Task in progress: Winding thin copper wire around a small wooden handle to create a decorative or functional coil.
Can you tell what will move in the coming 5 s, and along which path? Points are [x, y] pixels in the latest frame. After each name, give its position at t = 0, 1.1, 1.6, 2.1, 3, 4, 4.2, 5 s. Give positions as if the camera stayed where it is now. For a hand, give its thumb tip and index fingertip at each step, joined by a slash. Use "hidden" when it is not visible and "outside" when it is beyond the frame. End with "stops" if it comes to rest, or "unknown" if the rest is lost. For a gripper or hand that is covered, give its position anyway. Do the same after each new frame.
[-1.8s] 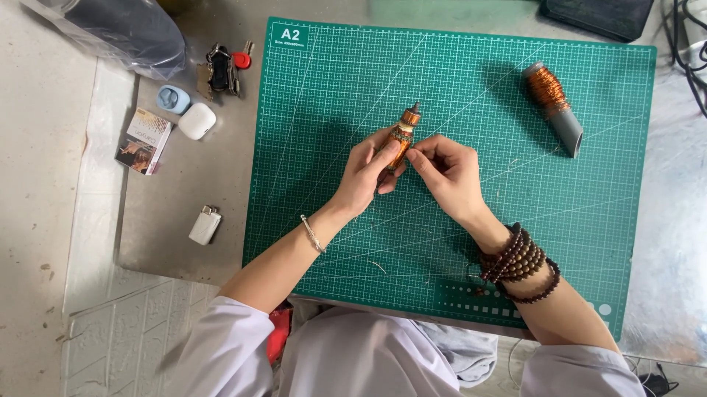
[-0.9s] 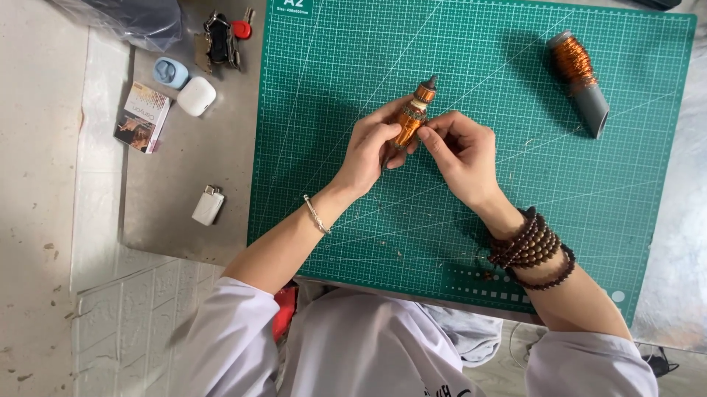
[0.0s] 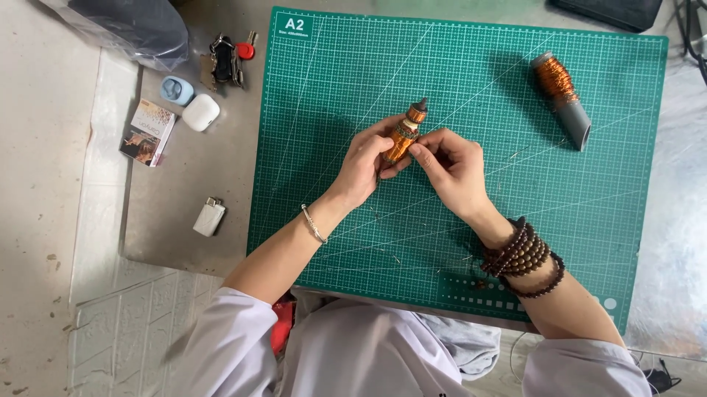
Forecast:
left hand: [391, 142]/[412, 120] [393, 145]/[413, 122] [398, 136]/[414, 115] [402, 142]/[414, 119] [403, 142]/[412, 115] [398, 144]/[412, 118] [399, 144]/[413, 120] [406, 133]/[419, 111]
right hand: [413, 146]/[413, 150] [411, 147]/[412, 153] [416, 141]/[415, 148] [414, 144]/[414, 152] [418, 142]/[417, 149] [417, 143]/[414, 146] [416, 145]/[415, 146] [425, 140]/[426, 143]

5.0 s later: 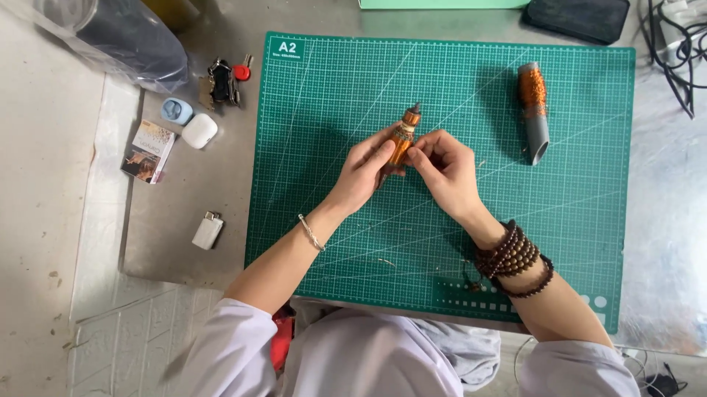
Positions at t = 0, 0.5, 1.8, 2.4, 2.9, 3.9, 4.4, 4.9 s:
left hand: [394, 145]/[406, 124] [402, 134]/[417, 120] [402, 130]/[422, 121] [404, 137]/[423, 123] [406, 136]/[425, 124] [403, 130]/[422, 114] [410, 133]/[423, 115] [409, 131]/[421, 114]
right hand: [412, 151]/[413, 153] [418, 144]/[419, 152] [426, 139]/[425, 145] stops

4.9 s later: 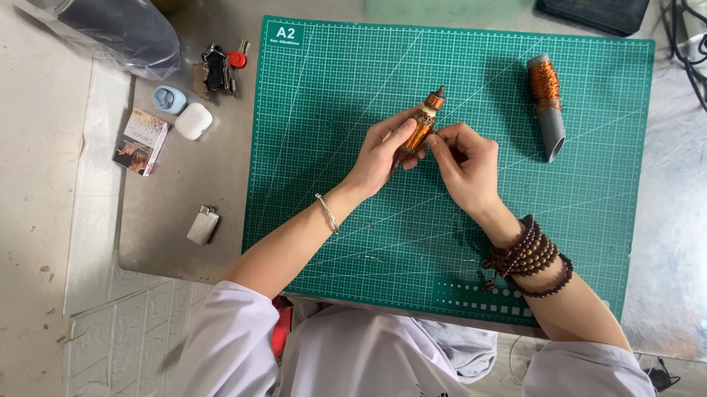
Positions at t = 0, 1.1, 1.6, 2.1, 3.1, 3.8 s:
copper-wound motor armature: [419, 129] [416, 133] [417, 133] [416, 134] [400, 112] [353, 86]
left hand: [414, 126]/[427, 106] [414, 139]/[432, 120] [416, 140]/[433, 123] [414, 131]/[434, 121] [398, 112]/[411, 92] [345, 79]/[360, 66]
right hand: [431, 136]/[429, 144] [427, 143]/[425, 152] [427, 142]/[426, 153] [427, 142]/[425, 152] [438, 136]/[436, 140] [470, 144]/[472, 151]

